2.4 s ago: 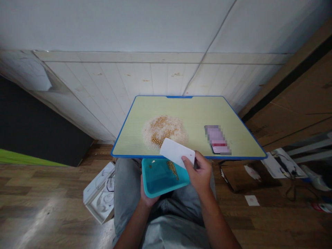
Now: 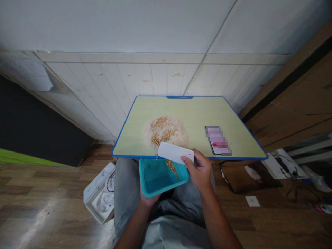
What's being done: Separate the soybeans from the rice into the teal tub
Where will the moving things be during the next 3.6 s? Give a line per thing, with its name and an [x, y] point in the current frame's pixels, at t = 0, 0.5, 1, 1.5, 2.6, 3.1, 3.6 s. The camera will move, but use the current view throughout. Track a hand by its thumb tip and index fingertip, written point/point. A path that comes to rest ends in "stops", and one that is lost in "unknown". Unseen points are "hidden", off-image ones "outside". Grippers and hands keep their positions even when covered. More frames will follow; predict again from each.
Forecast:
white rectangular scraper card: [176, 154] [165, 150] [171, 148] [175, 150] [181, 148] stops
right hand: [182, 155]/[186, 163] [172, 153]/[173, 160] [177, 152]/[178, 159] [181, 154]/[182, 160] [186, 152]/[188, 157] stops

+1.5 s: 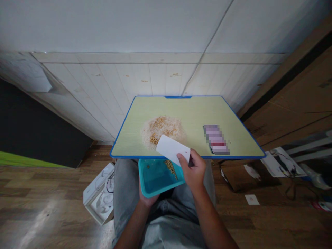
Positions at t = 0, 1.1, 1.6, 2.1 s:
white rectangular scraper card: [173, 150] [179, 148] stops
right hand: [179, 154]/[180, 159] [184, 151]/[186, 156] stops

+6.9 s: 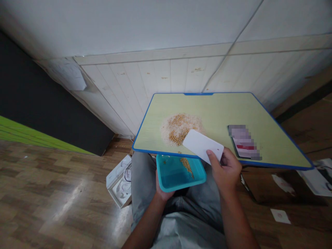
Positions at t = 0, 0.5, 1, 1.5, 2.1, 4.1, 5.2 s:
white rectangular scraper card: [203, 147] [188, 151] [205, 146] [205, 147] [200, 147] [209, 145] [217, 135]
right hand: [207, 150]/[210, 156] [195, 153]/[196, 158] [209, 150]/[210, 155] [210, 151]/[211, 156] [205, 151]/[206, 154] [212, 149]/[213, 151] [221, 140]/[222, 142]

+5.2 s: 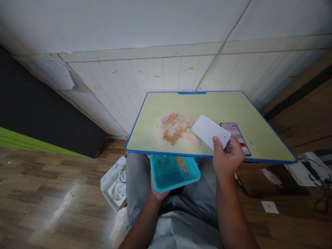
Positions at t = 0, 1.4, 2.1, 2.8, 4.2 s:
white rectangular scraper card: [211, 133] [196, 135] [193, 138] [193, 140] [192, 142]
right hand: [214, 138]/[215, 140] [201, 138]/[201, 141] [198, 140]/[199, 144] [198, 143]/[201, 149] [198, 145]/[200, 150]

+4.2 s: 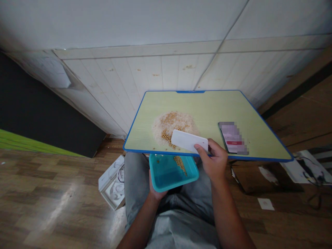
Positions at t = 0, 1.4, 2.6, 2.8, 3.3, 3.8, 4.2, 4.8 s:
white rectangular scraper card: [190, 142] [191, 141] [189, 144] [187, 147] [198, 142] [194, 143] [192, 145] [192, 147]
right hand: [196, 144]/[198, 150] [196, 145]/[197, 150] [195, 148]/[196, 154] [193, 150]/[195, 156] [204, 147]/[204, 152] [199, 147]/[200, 151] stops

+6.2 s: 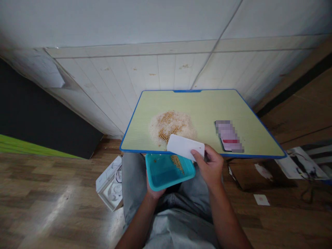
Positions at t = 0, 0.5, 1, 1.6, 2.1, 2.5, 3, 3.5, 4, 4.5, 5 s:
white rectangular scraper card: [186, 147] [196, 143] [186, 145] [182, 146] [184, 145] [175, 143] [171, 145] [181, 142] [170, 142] [165, 147] [182, 142]
right hand: [192, 150]/[193, 154] [202, 146]/[203, 148] [191, 148]/[192, 152] [188, 149]/[191, 155] [189, 148]/[191, 154] [181, 145]/[183, 152] [177, 146]/[181, 154] [187, 145]/[188, 149] [176, 144]/[179, 151] [171, 147]/[175, 153] [187, 146]/[189, 151]

